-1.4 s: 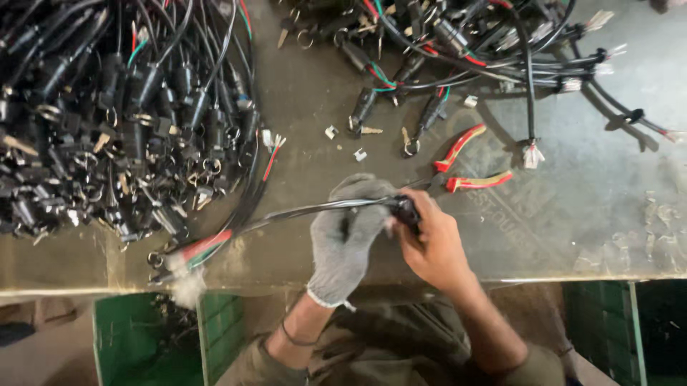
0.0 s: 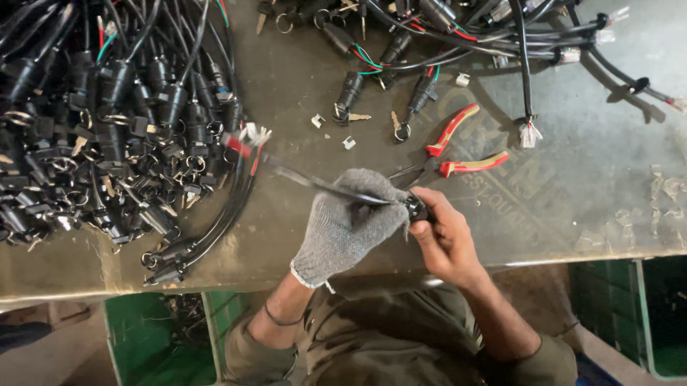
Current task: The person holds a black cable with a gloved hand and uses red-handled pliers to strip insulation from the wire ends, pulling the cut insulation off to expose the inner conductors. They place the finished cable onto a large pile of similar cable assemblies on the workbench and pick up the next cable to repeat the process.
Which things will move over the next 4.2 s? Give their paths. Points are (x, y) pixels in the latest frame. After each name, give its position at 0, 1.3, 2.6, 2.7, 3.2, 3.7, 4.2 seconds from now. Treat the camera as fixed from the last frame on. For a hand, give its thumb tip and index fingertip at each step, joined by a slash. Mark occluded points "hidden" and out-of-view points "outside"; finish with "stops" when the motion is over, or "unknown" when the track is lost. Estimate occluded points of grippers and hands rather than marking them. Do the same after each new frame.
red and yellow handled pliers: (442, 158) (442, 158) (422, 212) (421, 209) (416, 217) (415, 224) (431, 226)
black cable with key switch: (335, 190) (309, 240) (455, 149) (447, 148) (416, 126) (436, 121) (459, 157)
left hand: (405, 214)/(393, 197) (396, 274)/(406, 252) (381, 223)/(393, 192) (385, 236)/(388, 182) (392, 233)/(372, 185) (384, 231)/(373, 179) (409, 271)/(410, 212)
right hand: (410, 222)/(409, 193) (407, 259)/(381, 242) (405, 207)/(422, 194) (413, 205)/(423, 191) (412, 222)/(423, 206) (402, 233)/(415, 213) (408, 219)/(417, 205)

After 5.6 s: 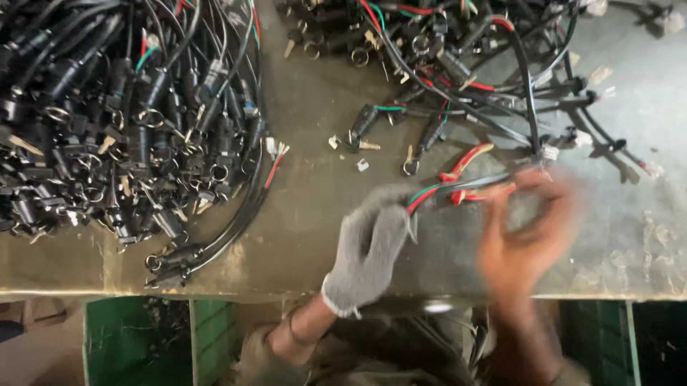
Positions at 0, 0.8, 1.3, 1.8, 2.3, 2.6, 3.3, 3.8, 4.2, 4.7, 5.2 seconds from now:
red and yellow handled pliers: (455, 187) (455, 187) (455, 187) (455, 187) (455, 187) (455, 187) (455, 187) (455, 187) (455, 187) (461, 231) (432, 241)
black cable with key switch: (462, 184) (377, 222) (474, 262) (425, 179) (336, 217) (318, 211) (322, 210) (317, 205) (351, 135) (403, 130) (447, 173)
left hand: (407, 221)/(420, 202) (312, 213)/(350, 206) (468, 290)/(444, 242) (358, 233)/(378, 252) (387, 240)/(383, 219) (401, 252)/(384, 205) (399, 256)/(410, 226) (401, 256)/(405, 252) (379, 223)/(386, 191) (388, 253)/(403, 228) (400, 270)/(408, 212)
right hand: (475, 180)/(508, 164) (401, 254)/(393, 238) (656, 276)/(550, 277) (439, 183)/(434, 148) (416, 247)/(412, 217) (411, 249)/(400, 219) (407, 245)/(396, 237) (404, 260)/(387, 244) (403, 249)/(428, 191) (433, 224)/(433, 203) (421, 239)/(425, 221)

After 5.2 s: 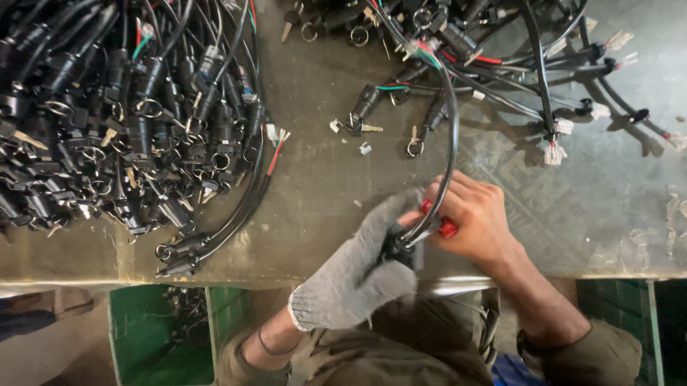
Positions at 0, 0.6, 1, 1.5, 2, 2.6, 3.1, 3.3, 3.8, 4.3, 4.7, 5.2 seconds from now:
red and yellow handled pliers: (436, 220) (430, 231) (417, 238) (428, 238) (451, 183) stops
black cable with key switch: (452, 150) (425, 129) (450, 130) (455, 164) hidden hidden hidden hidden hidden hidden hidden hidden
black cable with key switch: hidden hidden hidden hidden hidden (501, 23) (465, 178) (401, 210) (375, 173) (515, 252) (440, 122) (347, 189)
left hand: (405, 251)/(413, 192) (389, 241)/(386, 202) (388, 237)/(381, 190) (410, 274)/(406, 219) (230, 108)/(133, 57) (394, 158)/(365, 94) (423, 235)/(422, 212) (407, 197)/(421, 192) (369, 197)/(383, 174) (477, 288)/(479, 269) (401, 213)/(416, 198) (402, 226)/(407, 206)
right hand: (429, 221)/(432, 202) (423, 236)/(433, 222) (401, 246)/(418, 224) (399, 234)/(407, 221) (446, 146)/(462, 105) (553, 40)/(543, 49) (482, 181)/(455, 184) (405, 255)/(419, 242) (405, 213)/(419, 215) outside/(653, 244) (414, 224)/(433, 167) (445, 237)/(422, 212)

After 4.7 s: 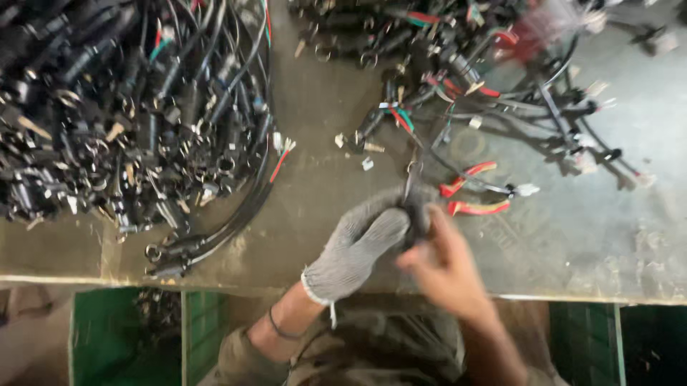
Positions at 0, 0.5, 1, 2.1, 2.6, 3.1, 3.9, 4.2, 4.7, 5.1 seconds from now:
red and yellow handled pliers: (455, 198) (455, 198) (455, 198) (455, 198) (455, 198) (496, 220) (412, 236) (417, 242) stops
black cable with key switch: (440, 145) (347, 201) (331, 207) (311, 232) (341, 134) (431, 135) (408, 138) (445, 155) (467, 156) (445, 156)
left hand: (399, 227)/(413, 214) (400, 239)/(404, 221) (414, 249)/(411, 226) (403, 270)/(411, 258) (369, 218)/(379, 196) (383, 247)/(403, 233) (397, 260)/(375, 201) (379, 258)/(377, 209) (391, 261)/(381, 210) (385, 262)/(385, 207)
right hand: (409, 239)/(430, 186) (438, 253)/(416, 228) (416, 247)/(413, 216) (418, 273)/(390, 260) (398, 258)/(418, 206) (432, 224)/(438, 213) (400, 248)/(407, 225) (412, 247)/(423, 233) (398, 248)/(408, 230) (389, 240)/(403, 216)

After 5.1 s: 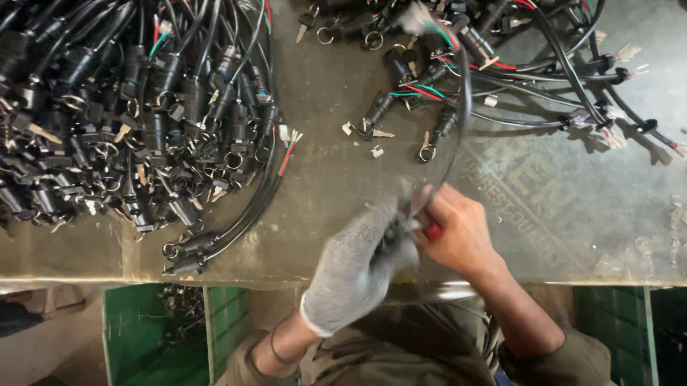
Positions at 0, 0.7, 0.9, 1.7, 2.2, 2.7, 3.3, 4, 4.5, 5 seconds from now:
red and yellow handled pliers: (432, 228) (450, 173) stops
black cable with key switch: (488, 119) (488, 119) (472, 104) (538, 205) (519, 149) (515, 158) (422, 200) (417, 226) (542, 226) (353, 176)
left hand: (402, 249)/(398, 192) (397, 148)/(362, 80) (403, 156)/(388, 89) (402, 204)/(412, 186) (446, 226)/(448, 200) (434, 210)/(435, 173) (360, 224)/(354, 179) (431, 227)/(439, 199) (472, 251)/(476, 246) (420, 184)/(422, 165)
right hand: (405, 226)/(418, 200) (451, 121)/(464, 95) (453, 109)/(450, 95) (567, 222)/(483, 196) (517, 152)/(505, 141) (519, 171)/(499, 154) (410, 254)/(403, 232) (489, 217)/(470, 200) outside/(641, 188) (442, 204)/(446, 178)

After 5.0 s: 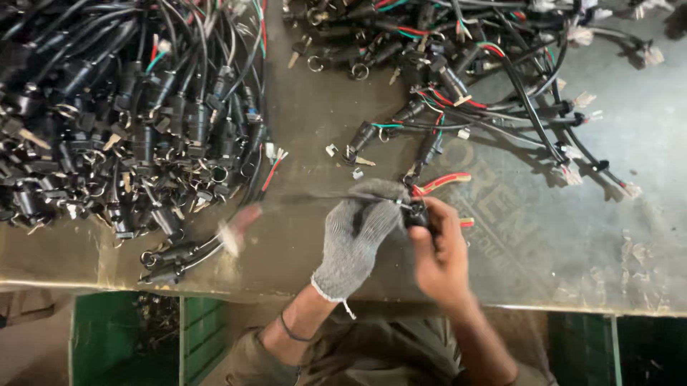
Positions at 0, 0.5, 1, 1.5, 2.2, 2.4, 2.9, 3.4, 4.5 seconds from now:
red and yellow handled pliers: (429, 195) (429, 195) (429, 195) (429, 195) (422, 214) (468, 211) (421, 237) (412, 248) (416, 250)
black cable with key switch: (333, 197) (311, 215) (325, 193) (292, 274) (376, 129) (420, 141) (450, 155) (418, 144) (432, 149)
left hand: (395, 209)/(398, 191) (400, 248)/(398, 225) (405, 255)/(412, 233) (392, 289)/(399, 274) (371, 220)/(384, 209) (385, 245)/(398, 230) (381, 243)/(389, 207) (397, 262)/(379, 211) (398, 276)/(389, 220)
right hand: (418, 228)/(424, 203) (409, 247)/(407, 222) (413, 249)/(405, 247) (401, 282)/(375, 268) (412, 227)/(434, 195) (431, 228)/(435, 218) (408, 232)/(418, 220) (407, 260)/(413, 236) (408, 247)/(412, 226)

